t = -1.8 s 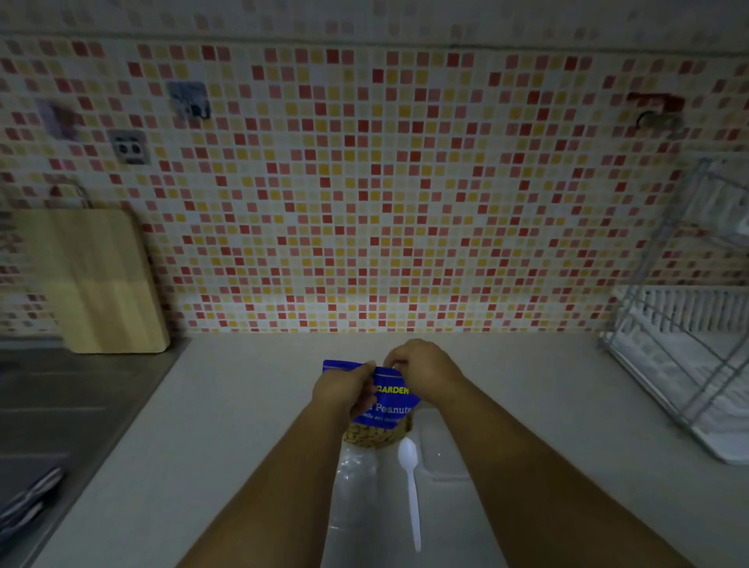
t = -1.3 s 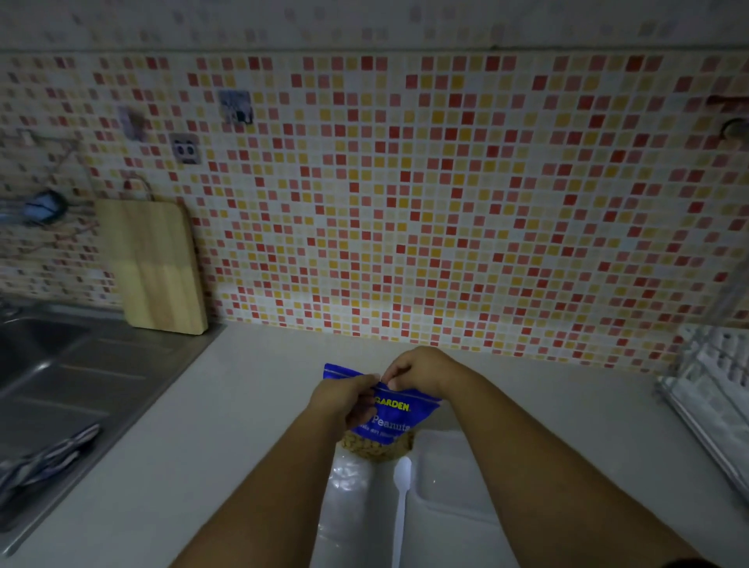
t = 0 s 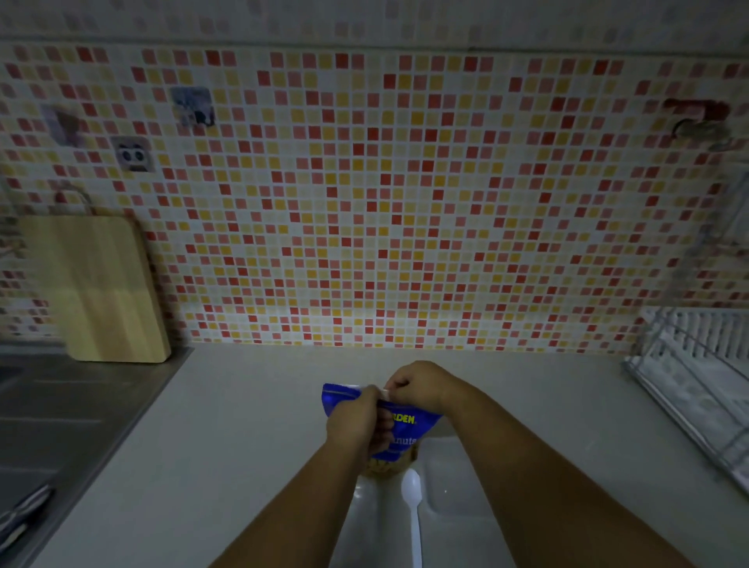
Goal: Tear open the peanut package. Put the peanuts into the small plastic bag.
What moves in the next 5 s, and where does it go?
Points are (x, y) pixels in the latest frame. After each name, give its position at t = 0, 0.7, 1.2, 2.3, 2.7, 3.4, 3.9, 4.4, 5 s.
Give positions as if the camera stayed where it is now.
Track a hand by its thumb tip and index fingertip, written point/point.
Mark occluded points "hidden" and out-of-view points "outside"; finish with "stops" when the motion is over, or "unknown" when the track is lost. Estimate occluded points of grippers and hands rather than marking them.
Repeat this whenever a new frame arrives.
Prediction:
white plastic spoon: (414, 516) (414, 516) (414, 516) (464, 472) (399, 387) (371, 406) (397, 402) stops
small clear zip bag: (362, 515) (362, 515) (362, 515) (362, 515) (362, 515) (357, 518) (359, 523) (364, 519) (356, 495)
left hand: (382, 395)/(391, 415) (375, 411)/(379, 429) (370, 396)/(384, 425) (350, 441)/(338, 425) (341, 407)/(344, 397) (353, 489)/(350, 482) (335, 509)/(344, 516) (356, 498)/(348, 502) (372, 521)/(363, 459)
right hand: (387, 392)/(386, 394) (395, 356)/(388, 361) (400, 358)/(408, 372) (491, 460)/(493, 470) (421, 378)/(410, 368) (367, 409)/(375, 418) (373, 508)/(378, 484) (368, 491)/(368, 483) (375, 475)/(378, 463)

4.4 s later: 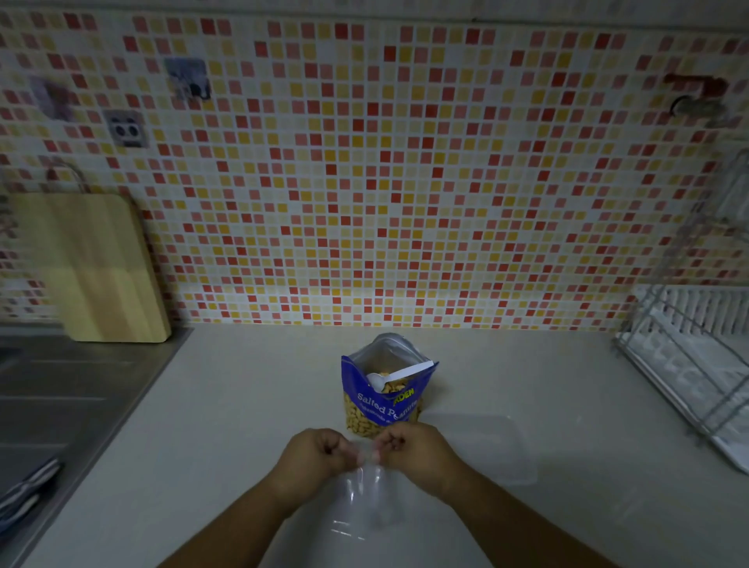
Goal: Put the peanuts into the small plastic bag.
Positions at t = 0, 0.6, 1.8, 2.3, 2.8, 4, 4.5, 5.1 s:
white plastic spoon: (399, 374) (399, 374) (399, 374) (391, 376) (392, 373) (427, 352) (424, 351) (420, 302)
small clear zip bag: (369, 483) (361, 461) (373, 345) (360, 350) (360, 349) (369, 352) (380, 350) (363, 344)
left hand: (361, 464)/(353, 467) (378, 481)/(367, 427) (392, 368)/(396, 330) (369, 361)/(373, 343) (369, 358)/(370, 337) (377, 370)/(381, 342) (391, 366)/(390, 340) (375, 333)/(374, 320)
right hand: (372, 457)/(372, 449) (379, 441)/(381, 430) (373, 352)/(369, 350) (406, 364)/(414, 346) (410, 365)/(407, 348) (458, 349)/(478, 351) (449, 346)/(473, 345) (453, 284)/(444, 287)

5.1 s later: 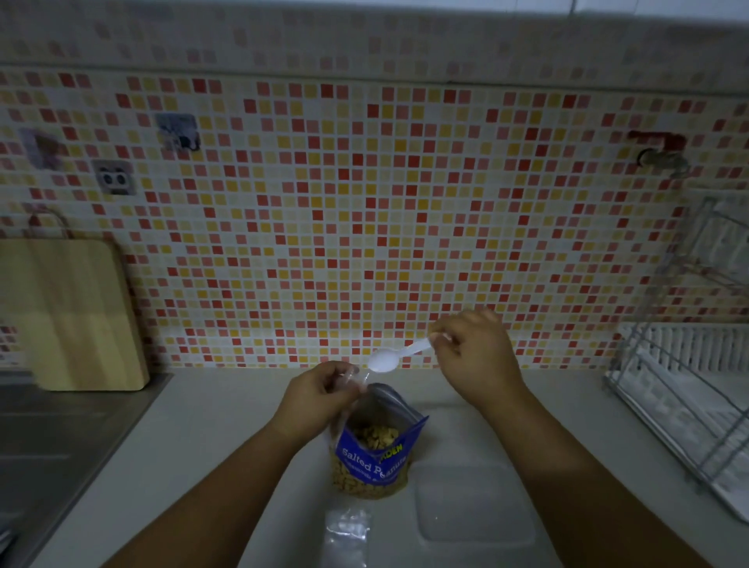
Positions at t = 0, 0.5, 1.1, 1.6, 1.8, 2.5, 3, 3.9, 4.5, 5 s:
white plastic spoon: (406, 351) (383, 435) (383, 422) (406, 412) (416, 400) (380, 375) (387, 431) (395, 429) stops
small clear zip bag: (346, 401) (341, 418) (332, 412) (335, 404) (341, 401) (356, 410) (340, 412) (394, 549) outside outside
left hand: (361, 384)/(360, 369) (362, 401)/(359, 391) (349, 389)/(351, 376) (352, 394)/(348, 371) (359, 402)/(352, 373) (379, 390)/(374, 378) (355, 383)/(351, 368) (379, 497)/(381, 501) outside (352, 524)/(336, 508)
right hand: (438, 334)/(430, 335) (400, 413)/(396, 415) (412, 417)/(419, 423) (434, 410)/(448, 417) (446, 400)/(460, 405) (391, 346)/(383, 350) (407, 395)/(405, 398) (408, 509)/(411, 515) outside outside

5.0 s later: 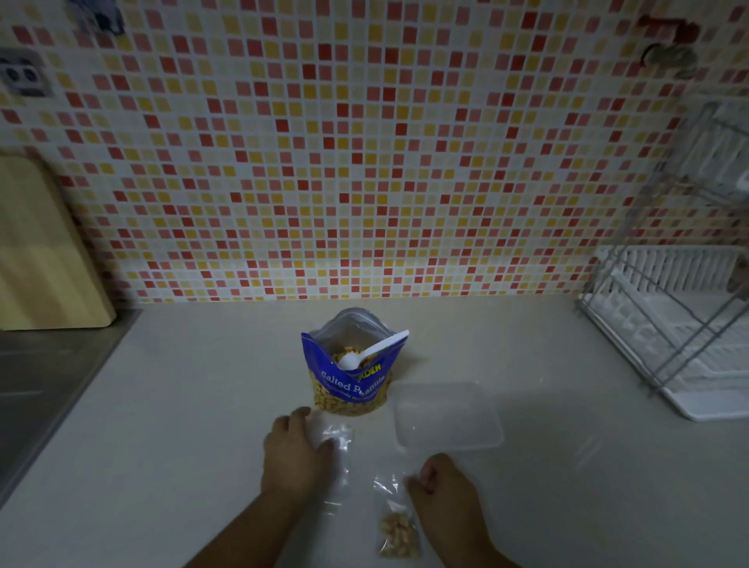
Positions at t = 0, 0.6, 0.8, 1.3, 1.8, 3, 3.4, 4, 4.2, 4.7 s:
white plastic spoon: (373, 350) (373, 350) (373, 350) (373, 350) (373, 350) (353, 342) (358, 342) (365, 343) (376, 337) (395, 319)
small clear zip bag: (334, 457) (334, 453) (332, 423) (344, 318) (351, 325) (320, 326) (320, 325) (309, 319) (313, 317) (340, 322)
left hand: (333, 438)/(318, 425) (316, 444)/(317, 449) (330, 427)/(329, 423) (353, 325)/(330, 331) (374, 339)/(361, 266) (336, 342)/(328, 321) (338, 334)/(328, 316) (330, 320)/(321, 309) (327, 329)/(321, 306) (353, 344)/(351, 309)
right hand: (404, 480)/(425, 484) (359, 436)/(359, 422) (349, 407)/(337, 406) (355, 308)/(344, 313) (368, 311)/(366, 305) (369, 330)/(367, 317) (360, 344)/(362, 344) (392, 341)/(397, 345) (412, 338)/(419, 340) (431, 313)/(436, 314)

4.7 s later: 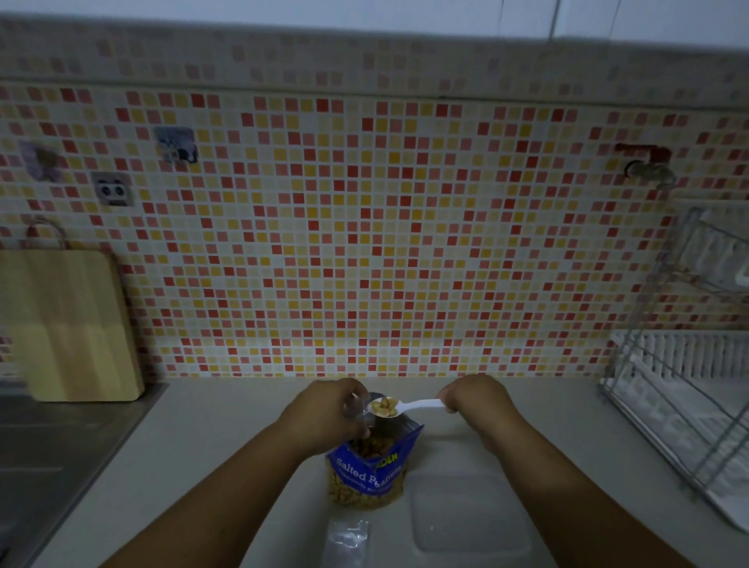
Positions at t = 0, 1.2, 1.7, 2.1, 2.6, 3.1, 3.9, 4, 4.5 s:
white plastic spoon: (411, 405) hidden (384, 435) (403, 425) (415, 409) (402, 408) (406, 363) (401, 398) (398, 415)
small clear zip bag: (358, 409) (332, 432) (323, 424) (325, 422) (351, 416) (370, 414) (337, 410) (336, 411) (338, 449)
left hand: (369, 431)/(368, 393) (360, 421)/(349, 406) (356, 409)/(346, 400) (354, 416)/(345, 397) (362, 434)/(357, 401) (381, 434)/(375, 400) (357, 389)/(351, 374) (352, 384)/(347, 371) (366, 405)/(355, 388)
right hand: (447, 400)/(451, 400) (385, 437)/(385, 437) (417, 421)/(412, 423) (442, 415)/(428, 414) (448, 408)/(444, 407) (433, 398)/(430, 402) (439, 353)/(429, 355) (429, 392)/(422, 395) (355, 440)/(362, 414)

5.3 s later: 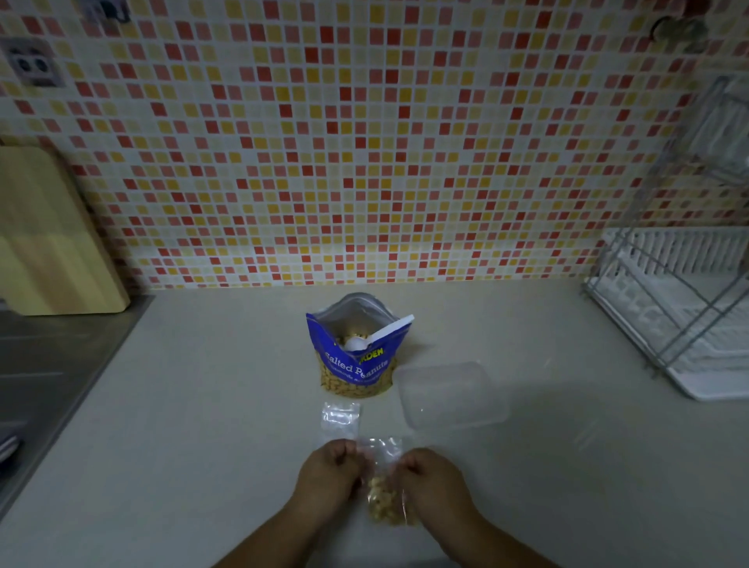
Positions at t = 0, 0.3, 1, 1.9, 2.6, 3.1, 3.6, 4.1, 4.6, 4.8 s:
white plastic spoon: (380, 334) (380, 334) (380, 334) (380, 334) (380, 334) (376, 336) (371, 338) (368, 340) (363, 343) (361, 345)
small clear zip bag: (382, 480) (387, 472) (388, 460) (382, 451) (382, 451) (382, 451) (382, 451) hidden hidden hidden
small clear zip bag: (341, 422) (341, 422) (341, 426) (356, 408) (361, 367) (360, 346) (343, 324) (331, 314) stops
left hand: (369, 456)/(370, 473) (372, 452)/(371, 460) (343, 423)/(327, 411) (349, 419)/(343, 415) (368, 356)/(352, 366) (396, 370)/(378, 296) (373, 346)/(369, 311) (349, 330)/(344, 308) (345, 324)/(335, 308) (345, 321)/(336, 309)
right hand: (392, 471)/(390, 481) (398, 467)/(402, 480) (393, 460)/(405, 468) (362, 400)/(359, 383) (376, 340)/(373, 338) (379, 330)/(370, 325) (351, 321)/(346, 313) (385, 316)/(388, 303) (373, 328)/(371, 311) (369, 330)/(376, 320)

